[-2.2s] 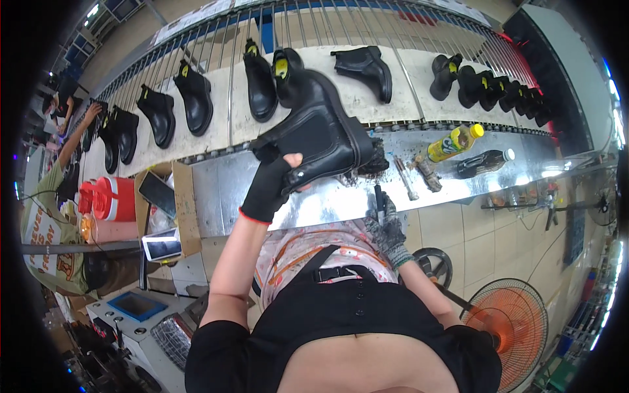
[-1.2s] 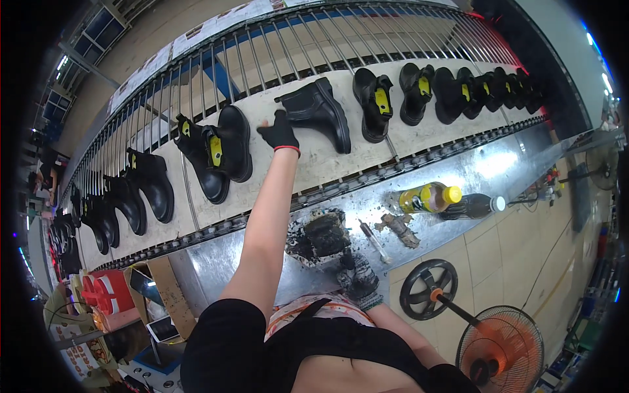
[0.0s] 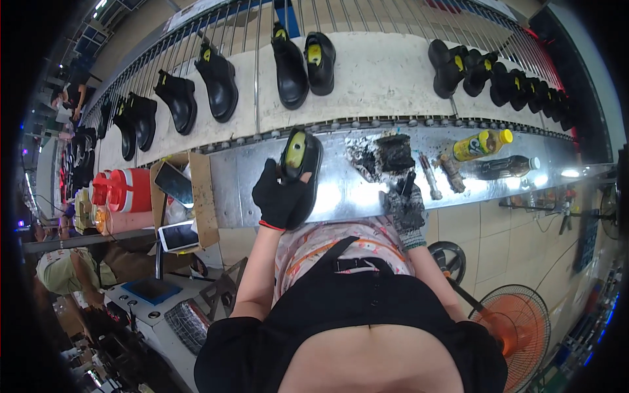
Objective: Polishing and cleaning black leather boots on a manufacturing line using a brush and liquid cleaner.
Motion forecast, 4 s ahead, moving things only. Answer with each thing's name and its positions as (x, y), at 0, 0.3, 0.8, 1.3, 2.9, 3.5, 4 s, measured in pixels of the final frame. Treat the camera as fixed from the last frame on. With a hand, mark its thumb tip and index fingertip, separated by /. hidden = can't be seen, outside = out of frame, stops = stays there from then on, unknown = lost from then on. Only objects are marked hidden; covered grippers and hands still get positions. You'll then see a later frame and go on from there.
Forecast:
black leather ankle boot: (301, 177) (297, 178) (291, 173) (294, 191) (271, 167) (279, 161) (284, 158)
black-tipped syringe applicator: (407, 191) (401, 205) (409, 193) (380, 188) (336, 195) (352, 200) (364, 191)
left hand: (304, 175)/(279, 170) (276, 109)/(306, 112) (230, 133)/(276, 153) (228, 195)/(285, 196) (194, 151)/(238, 157) (204, 125)/(240, 130) (247, 132)/(236, 123)
right hand: (390, 195)/(401, 183) (390, 208)/(405, 186) (404, 204)/(416, 190) (390, 215)/(382, 184) (342, 209)/(334, 192) (384, 181)/(351, 191) (399, 168)/(362, 178)

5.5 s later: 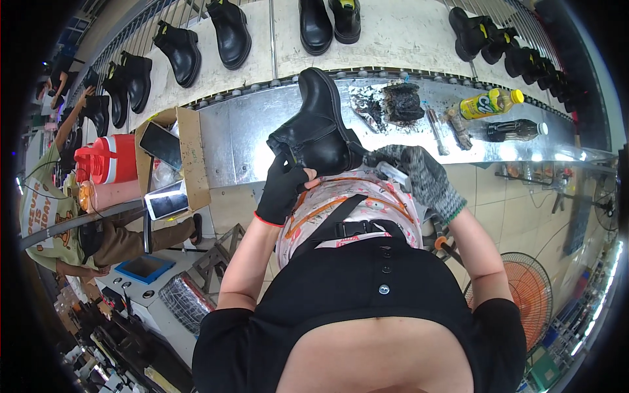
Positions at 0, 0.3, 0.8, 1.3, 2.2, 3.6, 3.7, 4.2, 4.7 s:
black leather ankle boot: (316, 128) (322, 125) (315, 116) (388, 52) (425, 27) stops
black leather ankle boot: (345, 19) (345, 19) (345, 19) (345, 19) outside (272, 113) (270, 111) (290, 120) (297, 120)
black-tipped syringe applicator: (381, 166) (385, 175) (394, 188) (418, 136) (410, 142) (413, 144) (408, 142) (415, 138) (384, 129)
left hand: (310, 171)/(305, 151) (319, 163)/(311, 147) (306, 149)/(308, 132) (362, 77)/(359, 60) (371, 11)/outside (185, 99)/(216, 94) (184, 102)/(222, 100) (210, 99)/(274, 119) (228, 92)/(291, 121)
right hand: (389, 161)/(374, 156) (399, 194)/(383, 181) (392, 206)/(389, 182) (421, 136)/(405, 136) (399, 148)/(400, 142) (405, 157)/(417, 138) (403, 154)/(415, 134) (416, 153)/(417, 148) (394, 163)/(380, 130)

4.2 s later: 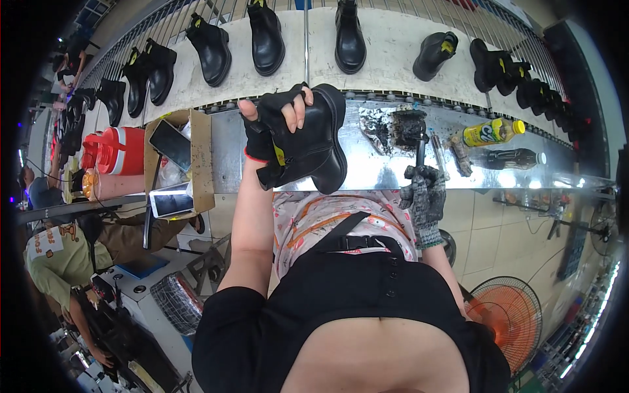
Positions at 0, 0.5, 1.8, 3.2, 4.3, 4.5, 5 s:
black leather ankle boot: (310, 138) (319, 141) (294, 131) (285, 129) (308, 121) (310, 126) (325, 145)
black-tipped syringe applicator: (419, 162) (391, 152) (341, 135) (361, 176) (387, 165) stops
left hand: (230, 106)/(288, 134) (249, 103)/(304, 137) (225, 85)/(268, 110) (210, 101)/(249, 111) (269, 89)/(256, 85) (278, 106)/(248, 104) (305, 155)/(271, 144)
right hand: (418, 176)/(420, 172) (398, 185)/(387, 153) (355, 151)/(340, 134) (373, 184)/(359, 174) (427, 155)/(386, 155) (422, 153)/(385, 153) (394, 159)/(388, 155)

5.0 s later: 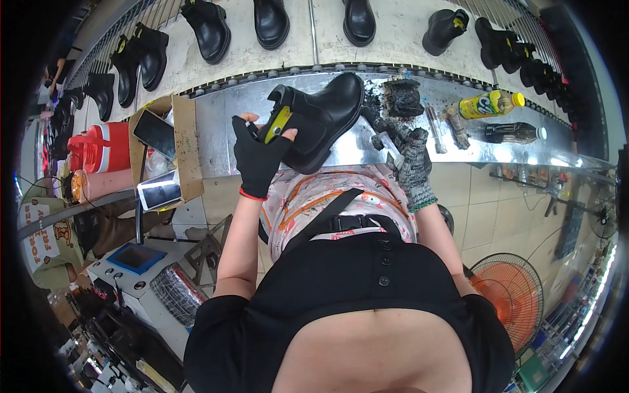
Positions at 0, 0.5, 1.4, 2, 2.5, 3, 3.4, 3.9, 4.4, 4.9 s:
black leather ankle boot: (316, 120) (331, 128) (343, 120) (341, 106) (414, 20) (422, 15) stops
black leather ankle boot: (359, 20) (359, 20) (359, 20) (359, 20) (359, 20) (359, 20) (376, 9) (328, 48) (297, 127) (296, 128)
black-tipped syringe applicator: (383, 138) (381, 152) (406, 184) (425, 186) (405, 135) (394, 143) (394, 146) (395, 134) (405, 138) (404, 146)
left hand: (295, 132)/(258, 122) (317, 165)/(312, 140) (332, 148)/(334, 137) (317, 124)/(328, 119) (391, 25)/(391, 28) (419, 20)/(403, 4) (379, 7)/(357, 2) (323, 43)/(322, 36) (286, 110)/(271, 93) (270, 51)/(294, 80)
right hand: (391, 133)/(384, 129) (385, 156)/(379, 143) (412, 197)/(407, 180) (450, 207)/(432, 169) (388, 142)/(396, 132) (384, 152)/(393, 135) (385, 151)/(390, 142) (383, 147)/(389, 137) (390, 144)/(398, 139) (395, 152)/(405, 137)

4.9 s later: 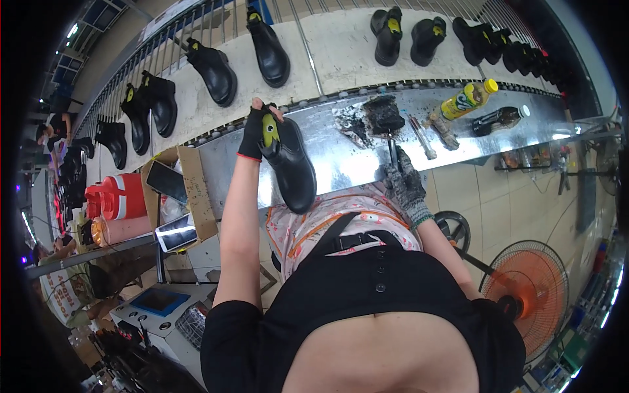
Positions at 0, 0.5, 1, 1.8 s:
black leather ankle boot: (289, 162) (295, 144) (307, 148) (290, 140)
black-tipped syringe applicator: (394, 160) (396, 151) (375, 148) (356, 146)
left hand: (255, 97)/(281, 119) (233, 158)/(285, 148) (254, 156)/(298, 156) (223, 141)/(278, 140)
right hand: (387, 168)/(395, 151) (397, 165)/(401, 160) (390, 178)/(371, 155) (381, 172)/(355, 147)

